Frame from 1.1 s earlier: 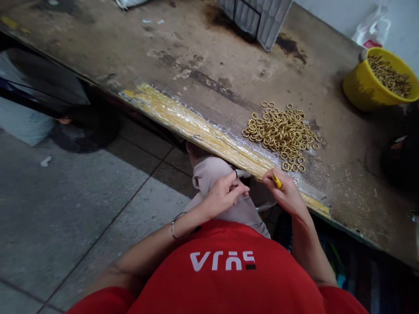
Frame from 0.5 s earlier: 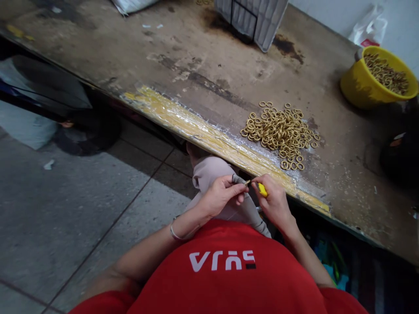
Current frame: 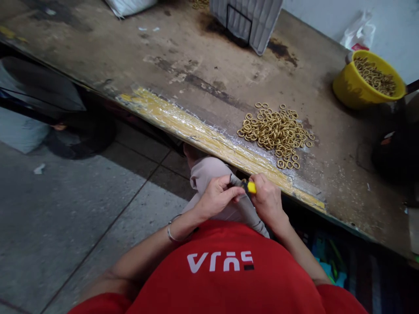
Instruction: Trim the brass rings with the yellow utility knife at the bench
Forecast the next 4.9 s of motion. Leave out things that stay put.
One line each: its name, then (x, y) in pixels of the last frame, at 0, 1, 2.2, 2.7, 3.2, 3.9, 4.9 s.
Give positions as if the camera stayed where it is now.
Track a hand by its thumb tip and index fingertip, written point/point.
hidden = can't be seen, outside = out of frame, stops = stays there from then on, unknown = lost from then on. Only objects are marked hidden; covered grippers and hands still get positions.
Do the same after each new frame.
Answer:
yellow utility knife: (251, 188) (262, 190) (251, 189) (281, 167) (260, 187) (251, 187) (264, 185)
brass ring: (281, 163) (281, 163) (281, 163) (265, 171) (245, 180) (245, 181) (246, 192)
left hand: (245, 196)/(241, 199) (243, 191)/(246, 189) (242, 189)/(238, 198) (244, 192)/(232, 195) (249, 185)/(247, 186) (243, 188)/(236, 195) (247, 193)/(244, 195)
right hand: (260, 182)/(255, 180) (253, 180)/(251, 187) (255, 184)/(253, 185) (281, 168)/(279, 170) (249, 177)/(247, 181) (252, 181)/(251, 183) (248, 188)/(251, 195)

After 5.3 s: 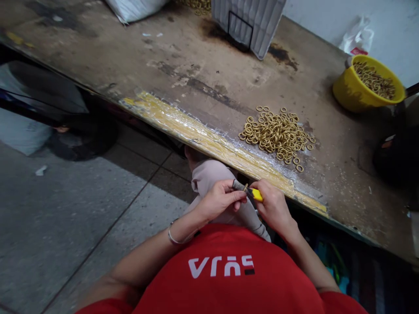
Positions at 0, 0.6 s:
yellow utility knife: (257, 194) (281, 176)
brass ring: (245, 188) (246, 208)
left hand: (248, 195)/(244, 196) (244, 207)/(236, 217)
right hand: (254, 192)/(249, 192) (286, 179)/(280, 177)

